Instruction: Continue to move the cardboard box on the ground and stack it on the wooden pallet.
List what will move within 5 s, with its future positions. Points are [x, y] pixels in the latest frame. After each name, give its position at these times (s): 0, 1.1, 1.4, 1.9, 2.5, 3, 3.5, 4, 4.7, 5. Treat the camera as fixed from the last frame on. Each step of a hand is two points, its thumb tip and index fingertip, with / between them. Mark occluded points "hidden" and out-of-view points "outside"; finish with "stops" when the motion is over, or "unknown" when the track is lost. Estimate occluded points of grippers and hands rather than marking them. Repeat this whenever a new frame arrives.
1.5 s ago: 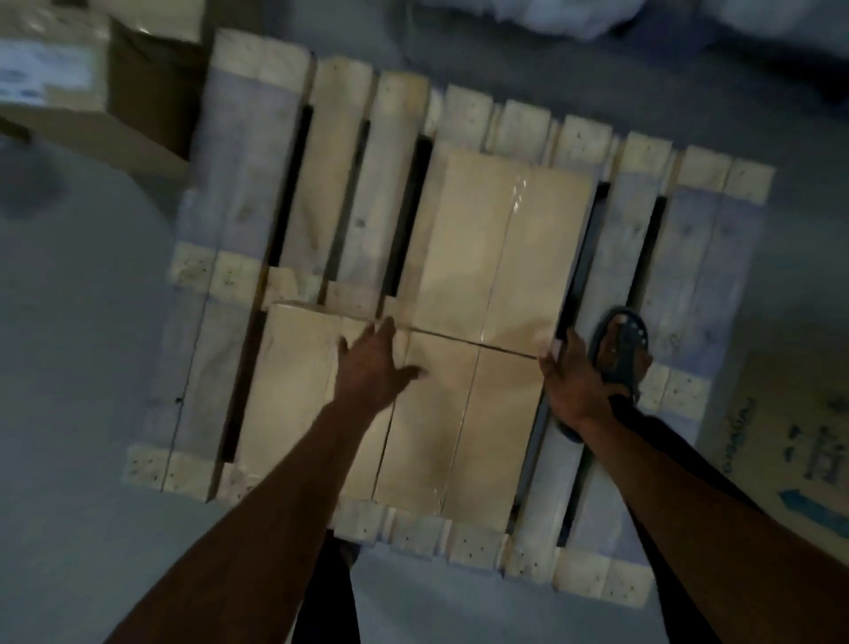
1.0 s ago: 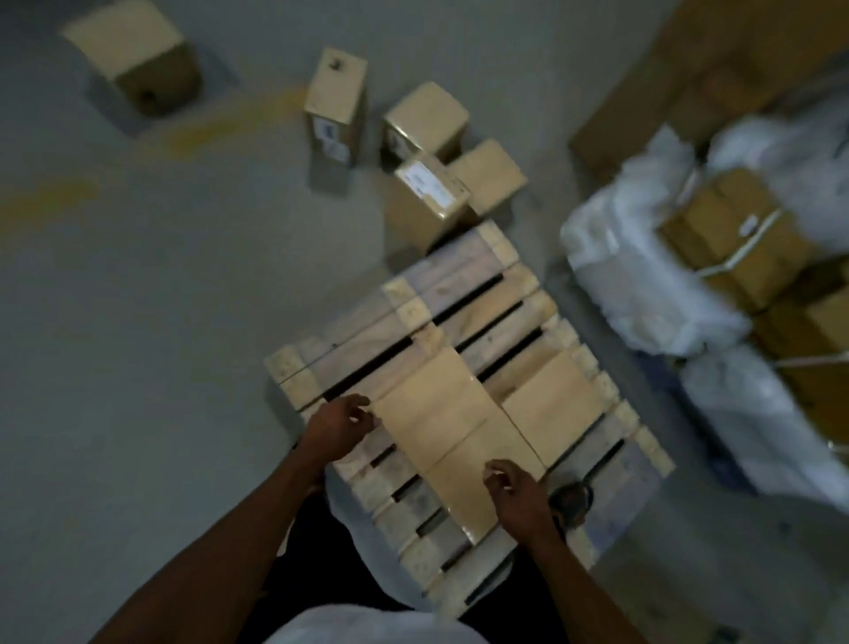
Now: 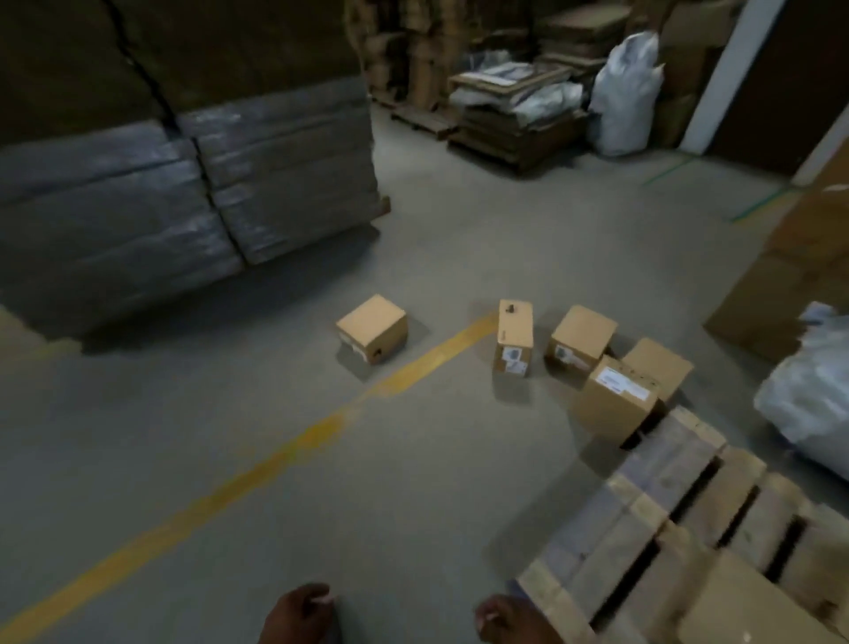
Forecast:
taped cardboard box with labels: [373, 329] [373, 329] [373, 329] [373, 329] [376, 307] [356, 308] [347, 299] [357, 294] [391, 313] [391, 286]
left hand: [340, 617]/[326, 610] [255, 278]/[253, 283] [288, 264]/[289, 266] [319, 311]/[318, 313] [343, 306]/[348, 307] [352, 293]/[336, 292] [335, 286]/[325, 294] [349, 276]/[346, 281] [357, 302]/[358, 319] [362, 250]/[366, 261]

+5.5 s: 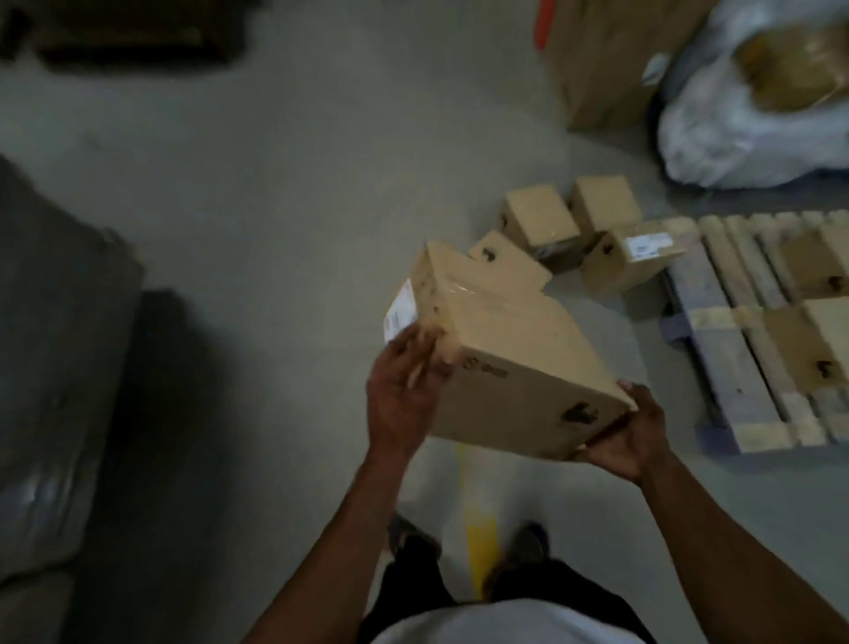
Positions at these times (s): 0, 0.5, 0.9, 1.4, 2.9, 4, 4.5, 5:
taped cardboard box with labels: [504, 359] outside outside outside outside [764, 246] [814, 243] [825, 251]
left hand: [449, 352]/[434, 334] outside/[845, 351] outside outside [841, 166]/[822, 176] [754, 254]/[746, 256] [803, 255]/[796, 256] [814, 266]/[802, 264]
right hand: [623, 388]/[577, 387] outside outside outside outside [790, 266]/[783, 264] [842, 249]/[832, 252] outside/[845, 266]

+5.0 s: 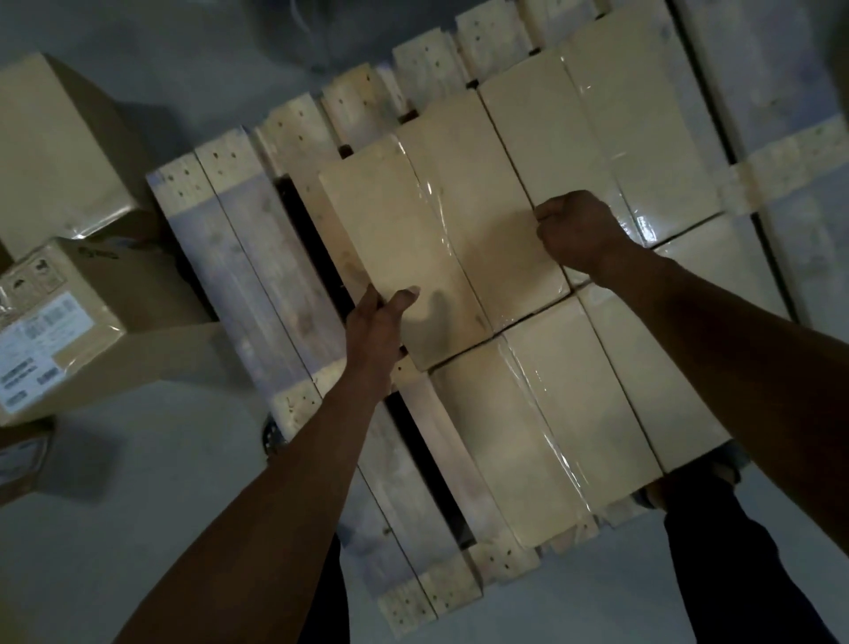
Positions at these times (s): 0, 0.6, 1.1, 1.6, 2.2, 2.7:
taped cardboard box with labels: [444, 228] [451, 222] [453, 224] [449, 221] [409, 258] [409, 258]
left hand: [416, 292]/[407, 275] [425, 294]/[413, 290] [401, 265]/[402, 276] [418, 265]/[392, 288] outside outside
right hand: [542, 229]/[531, 225] [560, 271]/[584, 208] [552, 277]/[587, 194] [556, 271]/[594, 206] unknown

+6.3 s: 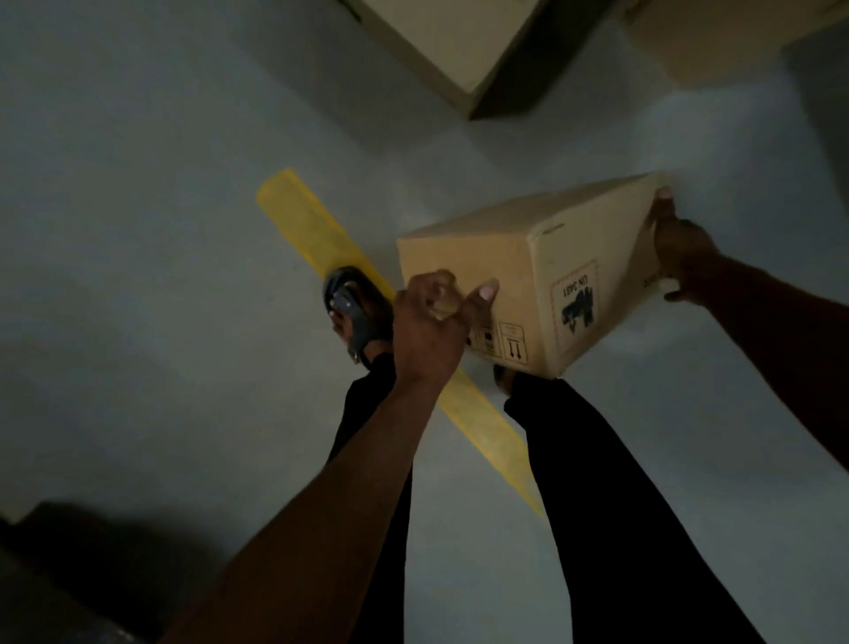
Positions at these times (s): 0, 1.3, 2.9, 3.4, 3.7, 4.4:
taped cardboard box with labels: [537, 272] [378, 172] hidden hidden hidden hidden
left hand: [490, 277]/[460, 283] [251, 192]/[278, 220] unknown
right hand: [674, 188]/[672, 234] [482, 149]/[478, 158] unknown

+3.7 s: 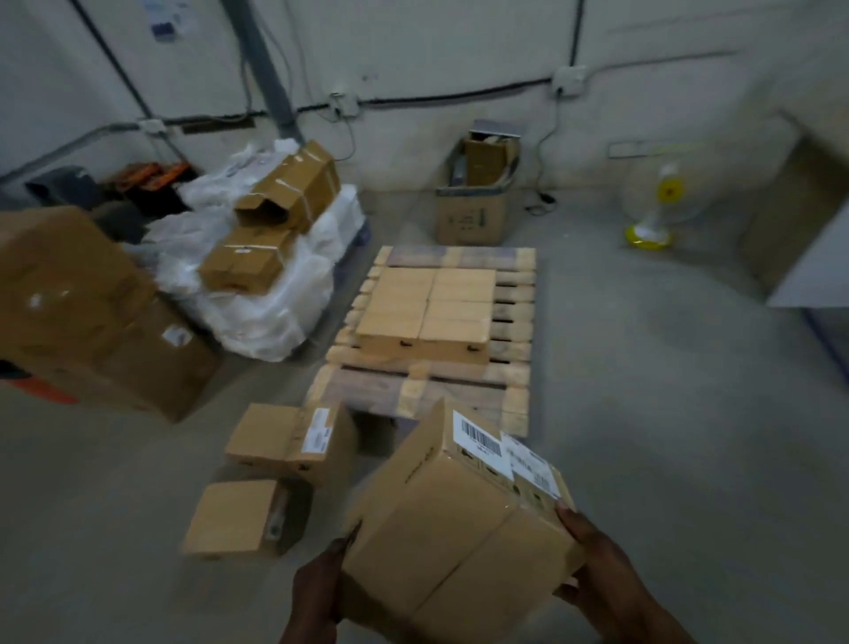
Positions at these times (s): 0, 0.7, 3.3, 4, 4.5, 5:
taped cardboard box with labels: [459, 524] [635, 328] [509, 247] [508, 238] [477, 247] [472, 259]
left hand: [360, 543]/[367, 558] [543, 329]/[546, 339] [504, 241]/[494, 243] [504, 241]/[497, 244] [487, 263]/[466, 259] [491, 291]/[466, 294]
right hand: [557, 501]/[548, 505] [721, 303]/[712, 320] [532, 258]/[534, 264] [511, 230]/[511, 232] [479, 234]/[476, 237] [491, 250]/[487, 254]

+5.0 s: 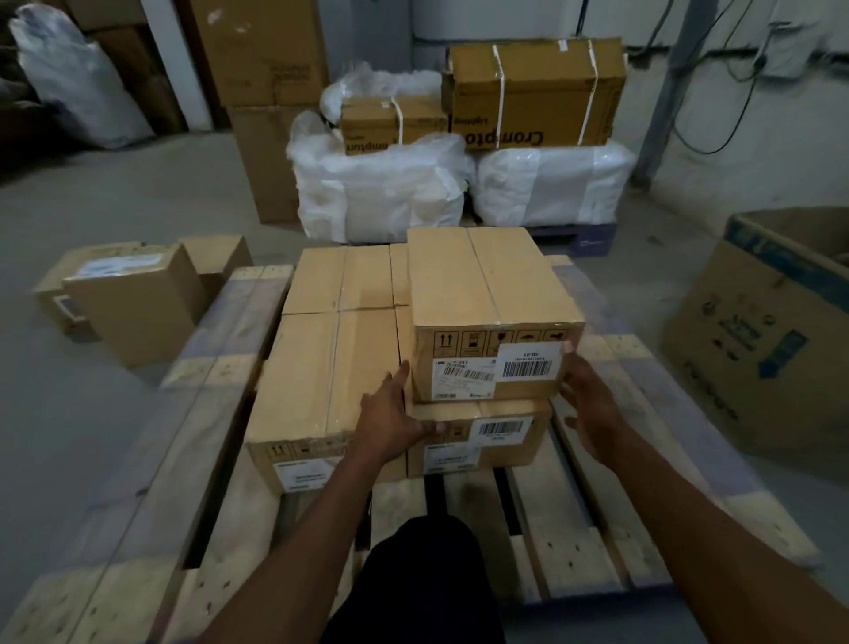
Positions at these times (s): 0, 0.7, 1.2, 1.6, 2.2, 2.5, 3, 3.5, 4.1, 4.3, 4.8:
taped cardboard box with labels: [491, 312] [492, 313] [488, 318] [483, 319] [485, 319] [483, 319] [473, 325] [472, 325] stops
left hand: [447, 424]/[403, 359] [429, 426]/[400, 389] [418, 426]/[405, 405] [423, 424]/[404, 414] [421, 417]/[407, 411] [420, 418]/[405, 410] [418, 424]/[409, 423] [417, 424]/[410, 416] [524, 429]/[519, 424] [560, 481]/[543, 464] [576, 624]/[562, 589]
right hand: [564, 348]/[542, 345] [522, 419]/[535, 379] [541, 424]/[542, 387] [543, 429]/[542, 390] [543, 432]/[541, 394] [542, 432]/[538, 396] [544, 434]/[542, 383] [540, 437]/[543, 385] [566, 466]/[581, 465] [576, 486]/[573, 444] outside

